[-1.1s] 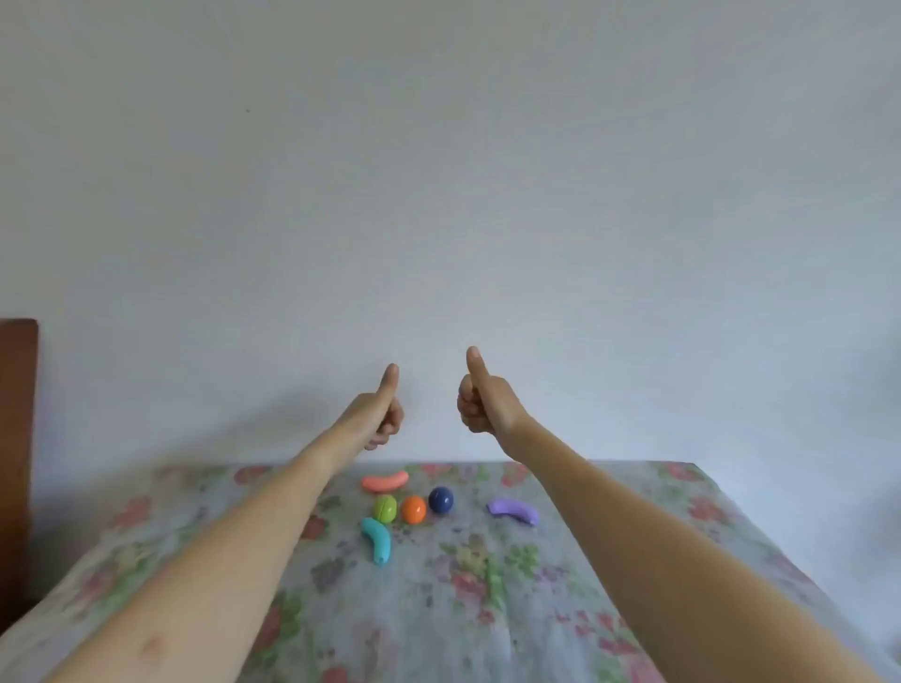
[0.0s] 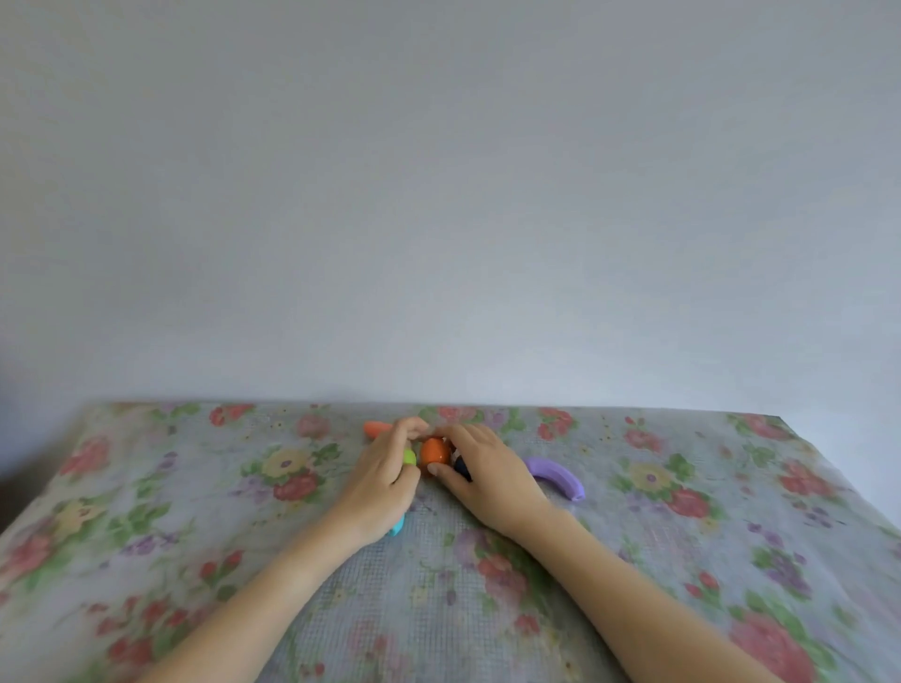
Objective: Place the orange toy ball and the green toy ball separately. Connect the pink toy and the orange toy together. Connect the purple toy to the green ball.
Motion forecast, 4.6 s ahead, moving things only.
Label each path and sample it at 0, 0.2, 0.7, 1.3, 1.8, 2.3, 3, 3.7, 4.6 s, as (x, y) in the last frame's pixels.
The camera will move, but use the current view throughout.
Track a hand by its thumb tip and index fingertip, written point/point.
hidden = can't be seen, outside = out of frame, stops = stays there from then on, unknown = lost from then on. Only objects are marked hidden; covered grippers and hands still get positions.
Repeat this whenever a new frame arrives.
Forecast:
orange ball: (435, 453) (442, 443) (461, 432) (457, 433) (449, 466) (460, 479) (441, 494) stops
green ball: (408, 458) (402, 453) hidden hidden (368, 428) (396, 449) (389, 437) (460, 444) (429, 422)
dark blue ball: (462, 466) (462, 466) (462, 466) (462, 466) (462, 466) (462, 466) (485, 456) (505, 448) (501, 437)
pink curved toy: (379, 430) (379, 430) (396, 428) (415, 432) (407, 478) (407, 478) (407, 478) (424, 483) (410, 474)
purple curved toy: (559, 475) (559, 475) (559, 475) (559, 475) (559, 475) (559, 475) (559, 475) (486, 451) (459, 423)
left hand: (414, 457)/(434, 425) (417, 458)/(428, 423) (391, 420)/(390, 404) (412, 434)/(428, 418) (379, 429)/(388, 406) (402, 438)/(402, 417) (395, 428)/(368, 429) (440, 446)/(449, 416) (366, 457)/(394, 459)
right hand: (427, 461)/(426, 430) (435, 450)/(442, 425) (452, 440)/(463, 423) (449, 440)/(458, 418) (443, 469)/(439, 448) (446, 484)/(450, 464) (529, 463)/(543, 449) (483, 442)/(477, 437) (493, 441)/(489, 410)

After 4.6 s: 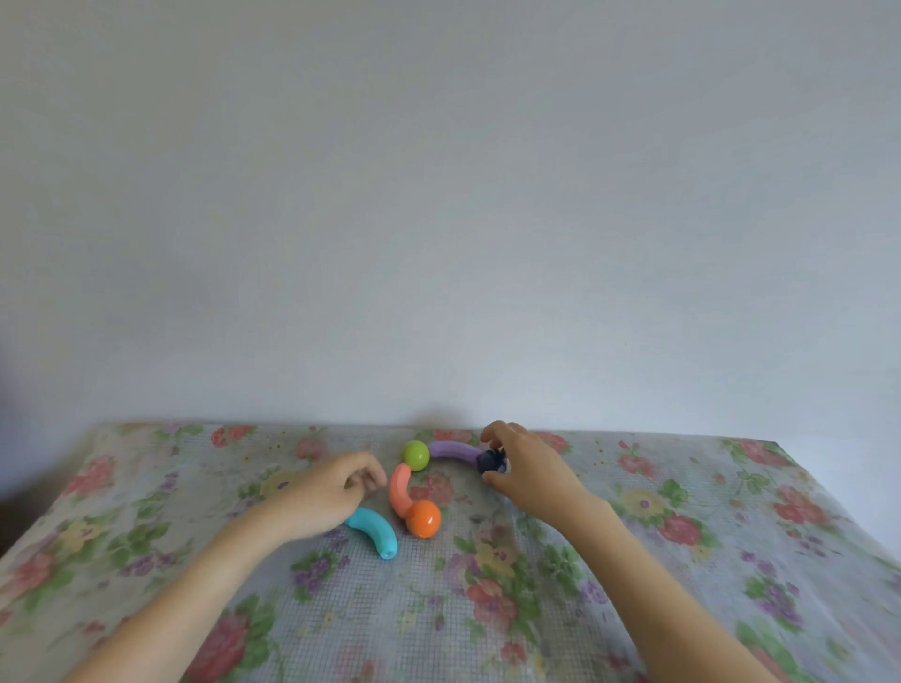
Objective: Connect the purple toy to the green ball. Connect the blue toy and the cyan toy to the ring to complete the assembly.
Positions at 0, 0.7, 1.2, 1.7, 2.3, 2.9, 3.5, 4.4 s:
orange ball: (422, 520) (422, 520) (420, 518) (415, 512) (402, 494) (397, 496) (391, 499) (389, 503)
dark blue ball: (490, 463) hidden hidden hidden (491, 469) (479, 474) (471, 481) (474, 489)
pink curved toy: (398, 490) (398, 490) (398, 490) (399, 467) (407, 454) (401, 451) (399, 448) (397, 466)
cyan curved toy: (376, 530) (392, 492) (478, 456) (462, 509) (445, 505) (434, 498) (441, 512) (442, 514)
left hand: (362, 481)/(389, 483) (385, 497)/(396, 493) (434, 531)/(435, 484) (432, 524)/(434, 488) (417, 508)/(425, 470) (429, 515)/(429, 489) (426, 488)/(422, 452) (425, 484)/(402, 434)
right hand: (487, 466)/(483, 434) (418, 493)/(389, 470) (458, 467)/(469, 452) (445, 528)/(450, 499) (486, 463)/(472, 451) (475, 465)/(463, 453) (453, 483)/(451, 460) (439, 447)/(448, 427)

